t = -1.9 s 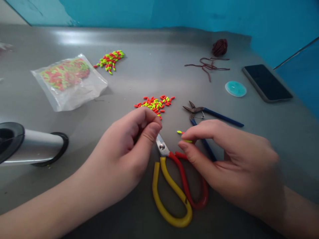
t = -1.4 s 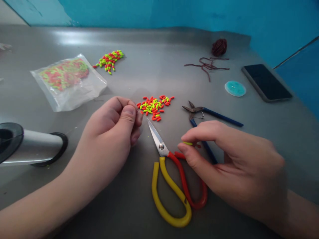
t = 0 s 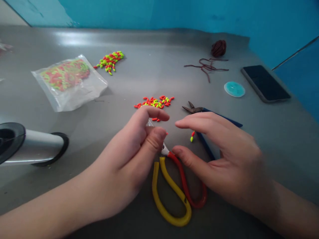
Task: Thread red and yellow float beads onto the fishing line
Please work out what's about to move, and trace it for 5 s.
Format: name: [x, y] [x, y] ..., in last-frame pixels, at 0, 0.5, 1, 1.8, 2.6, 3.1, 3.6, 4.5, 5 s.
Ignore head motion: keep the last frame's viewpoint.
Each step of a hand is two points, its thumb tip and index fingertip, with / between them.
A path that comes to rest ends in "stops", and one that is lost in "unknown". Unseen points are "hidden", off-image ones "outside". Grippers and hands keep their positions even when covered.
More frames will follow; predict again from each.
strand of red and yellow float beads: [193, 135] [189, 139] [185, 143] [190, 146] [140, 126] [168, 156] [196, 152] [191, 152] [174, 148]
clear fishing line: [145, 118] [151, 123] [158, 128] [143, 120] [149, 118] hidden hidden [148, 130] hidden
left hand: [169, 129]/[170, 121] [177, 146]/[187, 137] [150, 114]/[149, 109] [135, 109]/[130, 106] [137, 104]/[150, 115] unknown
right hand: [180, 143]/[176, 127] [180, 150]/[177, 160] [186, 142]/[183, 148] [185, 144]/[183, 151] [180, 144]/[175, 133] [174, 157]/[163, 156] [179, 150]/[178, 159] [185, 148]/[184, 157] [177, 152]/[168, 143]

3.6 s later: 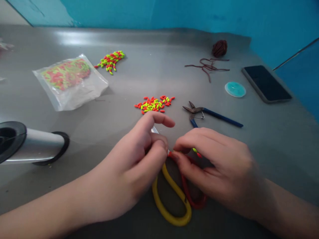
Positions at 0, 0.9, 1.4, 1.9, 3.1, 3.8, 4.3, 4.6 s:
strand of red and yellow float beads: [196, 152] [191, 152] [174, 148] hidden [190, 155] [192, 157] stops
clear fishing line: hidden [149, 129] hidden hidden [150, 133] [141, 130] stops
left hand: [166, 138]/[170, 128] [132, 117]/[126, 105] unknown
right hand: [179, 149]/[179, 159] [185, 148]/[184, 157] [177, 152]/[169, 143] [173, 157]/[165, 165] [179, 150]/[177, 156] [181, 150]/[181, 159] [181, 151]/[182, 161] [182, 152]/[182, 162]

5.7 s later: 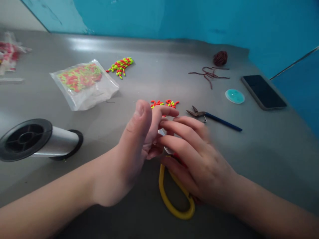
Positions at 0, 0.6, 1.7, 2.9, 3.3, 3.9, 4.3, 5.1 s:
strand of red and yellow float beads: hidden [174, 156] [133, 147] hidden [210, 156] [233, 165] [223, 155] [225, 158]
clear fishing line: hidden hidden hidden [154, 134] [160, 134] [157, 127] [152, 106] hidden
left hand: [145, 98]/[176, 119] [153, 103]/[176, 142] [119, 149]/[123, 154] [114, 118]/[111, 122] [116, 115]/[113, 120] [118, 112]/[116, 115] [121, 107]/[119, 97] unknown
right hand: [168, 153]/[156, 142] [169, 149]/[153, 139] [126, 159]/[135, 140] [199, 150]/[199, 162] [211, 161]/[215, 175] [212, 163]/[215, 178] [207, 128]/[205, 149] [235, 119]/[207, 122]

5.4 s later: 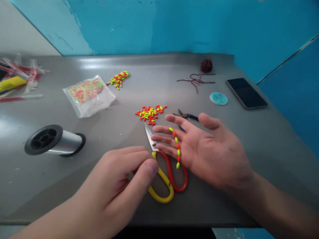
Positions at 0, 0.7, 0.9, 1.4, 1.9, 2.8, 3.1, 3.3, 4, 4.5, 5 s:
scissors with red and yellow handles: [163, 165] [163, 165] [163, 165] [160, 162] [169, 157] [190, 130] [190, 125] [193, 123] [190, 123] [165, 150] [163, 156]
strand of red and yellow float beads: [178, 147] [167, 162] [144, 153] [99, 161] [124, 155] [132, 166] [134, 169] [136, 172] [137, 155] [123, 138] [121, 140]
clear fishing line: hidden hidden hidden [95, 118] [124, 133] [159, 152] [158, 147] [160, 144] [142, 120] [127, 100] [129, 117]
left hand: [157, 163]/[163, 181] [169, 143]/[171, 155] [149, 130]/[148, 153] [113, 141]/[111, 155] [133, 136]/[137, 151] [152, 159]/[149, 180] [158, 148]/[157, 164] [160, 143]/[159, 154] [151, 133]/[150, 145] [129, 118]/[128, 132] [130, 119]/[128, 133]
right hand: [196, 111]/[169, 116] [191, 117]/[169, 115] [170, 139]/[172, 142] [163, 171]/[167, 170] [179, 167]/[180, 165] [158, 142]/[161, 143] [157, 137]/[162, 144] [159, 134]/[165, 139] [162, 124]/[169, 141] [132, 168]/[157, 166] [132, 174]/[154, 167]

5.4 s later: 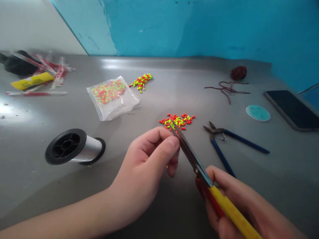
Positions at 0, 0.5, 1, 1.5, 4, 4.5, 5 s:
scissors with red and yellow handles: [207, 186] [207, 184] [206, 183] [209, 180] [207, 181] [208, 180] [210, 178]
left hand: [179, 136]/[174, 158] [179, 138]/[172, 161] [182, 140]/[174, 164] [190, 135]/[184, 151] [185, 141]/[179, 165] stops
right hand: [221, 233]/[197, 207] [212, 230]/[199, 206] [223, 225]/[198, 208] [226, 219]/[196, 204] [203, 221]/[199, 208] unknown

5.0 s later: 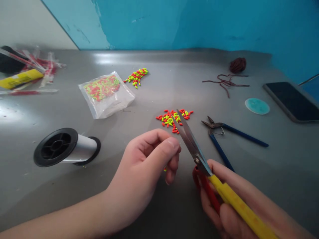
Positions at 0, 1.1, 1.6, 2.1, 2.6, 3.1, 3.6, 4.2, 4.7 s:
scissors with red and yellow handles: [208, 175] [243, 185] [237, 176] [230, 174] [233, 174] [229, 174] [236, 134] [242, 149] [232, 150]
strand of red and yellow float beads: [165, 170] [133, 61] hidden hidden hidden [138, 71] stops
clear fishing line: hidden [132, 152] [132, 152] [132, 152] [132, 152] [132, 152] [166, 160] [202, 169] [203, 181]
left hand: [181, 138]/[175, 161] [153, 48]/[149, 53] [150, 61]/[145, 55] [142, 81]/[142, 76] [145, 78]/[144, 73] [147, 64]/[144, 56] [172, 130]/[166, 122] [198, 170]/[193, 180] [194, 186]/[191, 198]
right hand: [212, 209]/[195, 195] [220, 176]/[208, 181] [225, 193]/[211, 191] [217, 179]/[201, 180] [221, 179]/[205, 183] [206, 181]/[206, 179] [227, 140]/[238, 139] [215, 159]/[212, 131] [212, 177]/[214, 188]

